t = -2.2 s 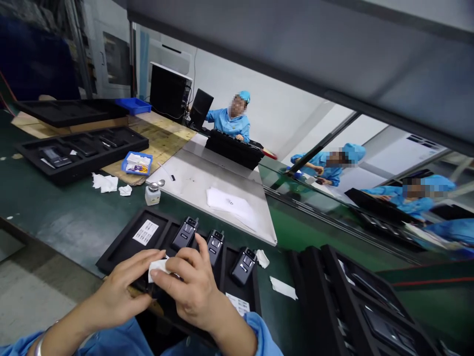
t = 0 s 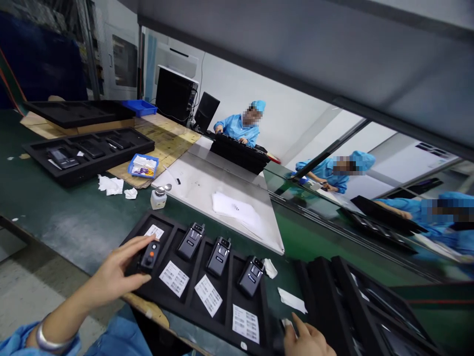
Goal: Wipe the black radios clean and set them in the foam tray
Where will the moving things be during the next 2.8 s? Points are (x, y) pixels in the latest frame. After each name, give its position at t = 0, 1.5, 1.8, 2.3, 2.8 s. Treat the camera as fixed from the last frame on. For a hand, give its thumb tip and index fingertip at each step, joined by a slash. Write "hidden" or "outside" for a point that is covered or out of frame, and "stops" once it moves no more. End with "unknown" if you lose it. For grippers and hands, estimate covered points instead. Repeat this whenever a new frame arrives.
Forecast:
black handheld radio: (150, 255) (142, 239) (144, 236) (159, 239) (159, 239)
black handheld radio: (190, 241) (190, 241) (190, 241) (200, 232) (194, 256)
left hand: (146, 269)/(152, 238) (140, 259)/(145, 237) (144, 258)/(144, 235) (202, 232)/(199, 210) (191, 264)/(190, 237)

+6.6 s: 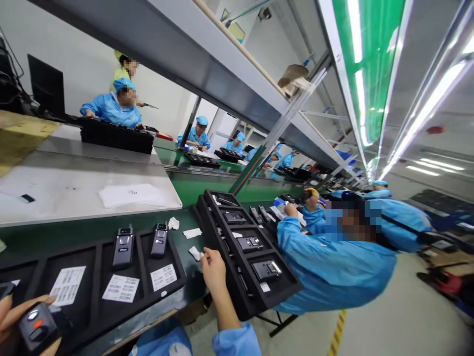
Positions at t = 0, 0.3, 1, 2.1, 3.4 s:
black handheld radio: hidden (70, 303) (41, 332) (32, 324) (18, 320)
white wiping cloth: (196, 254) (193, 253) (76, 310) (191, 246) (191, 255)
white barcode label sheet: (67, 286) (67, 286) (67, 286) (67, 286) (23, 279)
right hand: (202, 252)/(200, 246) (197, 255)/(192, 252) (87, 308)/(55, 324) (188, 249)/(183, 244) (54, 269)/(63, 270)

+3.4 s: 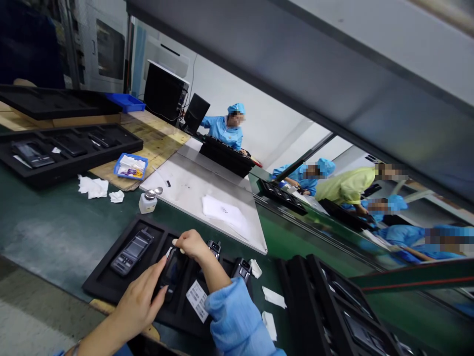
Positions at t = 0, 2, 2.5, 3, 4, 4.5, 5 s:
black handheld radio: (170, 274) hidden hidden (191, 272) stops
black handheld radio: (213, 251) hidden hidden hidden (212, 314) (200, 325) (201, 329)
white wiping cloth: (270, 325) (270, 325) (270, 325) (271, 318) (240, 303) (227, 319) (230, 313)
white barcode label sheet: (175, 244) hidden hidden hidden (171, 258) stops
white barcode label sheet: (198, 300) hidden (207, 282) stops
right hand: (175, 241)/(180, 246) (196, 293)/(194, 278) (207, 268)/(211, 264) (280, 325)/(282, 315) (252, 316)/(238, 303) (238, 331)/(221, 317) (240, 334)/(223, 319)

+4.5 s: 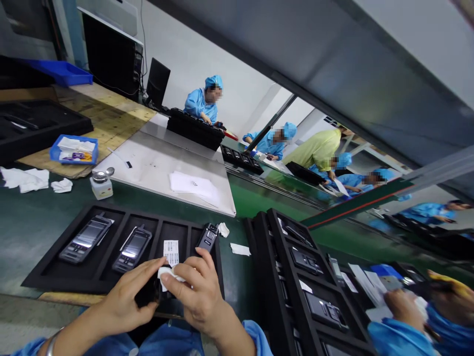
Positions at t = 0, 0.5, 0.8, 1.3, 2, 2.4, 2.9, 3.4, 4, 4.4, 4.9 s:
black handheld radio: (154, 288) (155, 291) (158, 286) (149, 276) (155, 280) (154, 278) (142, 271) (161, 260) (171, 253) (177, 245) (177, 245)
black handheld radio: (207, 238) (207, 238) (207, 238) (207, 238) (207, 238) (207, 238) (207, 238) (207, 238) (207, 238) (207, 238) (216, 233)
white wiping cloth: (167, 276) (168, 270) (172, 269) (226, 252) (237, 274) (244, 277) stops
left hand: (149, 291)/(163, 259) (149, 295)/(166, 263) (150, 291)/(167, 258) (140, 286)/(153, 251) (142, 287)/(156, 254) (142, 286)/(155, 252) (137, 281)/(142, 249) (160, 275)/(165, 242) (154, 258)/(157, 241) (154, 256)/(158, 241) (220, 236)/(217, 213)
right hand: (179, 283)/(162, 276) (181, 285)/(163, 277) (185, 283)/(167, 277) (235, 262)/(226, 250) (236, 272)/(236, 263) (215, 268)/(211, 258) (171, 263)/(166, 256) (171, 264)/(176, 238) (167, 240)/(179, 222) (213, 252)/(216, 243) (245, 289)/(246, 280)

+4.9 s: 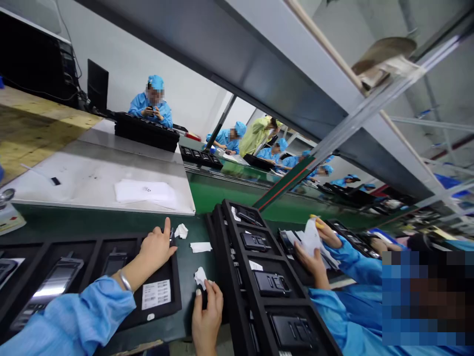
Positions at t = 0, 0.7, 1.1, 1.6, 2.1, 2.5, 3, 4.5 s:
black handheld radio: (170, 240) (147, 279) (136, 290) (133, 299) (131, 302) (113, 293) (51, 295) (79, 305)
white wiping cloth: (200, 278) (201, 276) (193, 272) (147, 279) (179, 262) (190, 268) (200, 275) (200, 275)
white barcode label sheet: (156, 294) (156, 294) (156, 294) (156, 294) (156, 294) (156, 294) (152, 296) (153, 255)
left hand: (173, 243)/(167, 219) (148, 285)/(143, 251) (135, 296)/(132, 255) (127, 305)/(127, 266) (127, 306)/(124, 263) (115, 299)/(106, 256) (62, 300)/(29, 260) (80, 315)/(68, 273)
right hand: (202, 292)/(205, 281) (201, 283)/(198, 272) (198, 280)/(191, 269) (160, 286)/(143, 282) (187, 271)/(173, 263) (186, 282)/(182, 266) (161, 295)/(156, 283) (159, 258)/(159, 254)

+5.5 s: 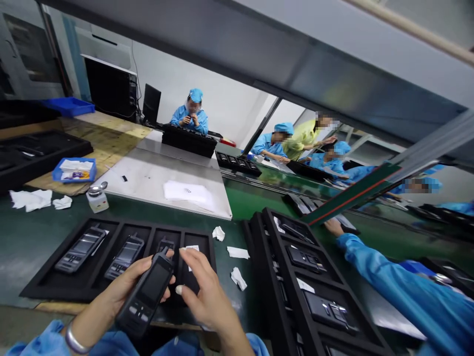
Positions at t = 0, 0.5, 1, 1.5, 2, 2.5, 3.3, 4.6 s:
black handheld radio: (147, 295) (132, 298) (118, 296) (147, 293) (184, 300) (172, 252) (198, 261) (198, 260)
white wiping cloth: (238, 278) (238, 278) (238, 278) (238, 278) (238, 278) (238, 278) (238, 278) (244, 258)
left hand: (156, 261)/(170, 264) (147, 261)/(153, 283) (129, 263)/(144, 280) (110, 278)/(119, 267) (169, 313)/(183, 275) (177, 263)/(170, 243) (203, 272)/(195, 242) (189, 304)/(202, 292)
right hand: (187, 288)/(181, 252) (161, 297)/(148, 251) (147, 293)/(129, 258) (169, 305)/(158, 271) (190, 322)/(188, 275) (198, 260)/(196, 245) (206, 255)/(201, 251) (246, 259)/(243, 254)

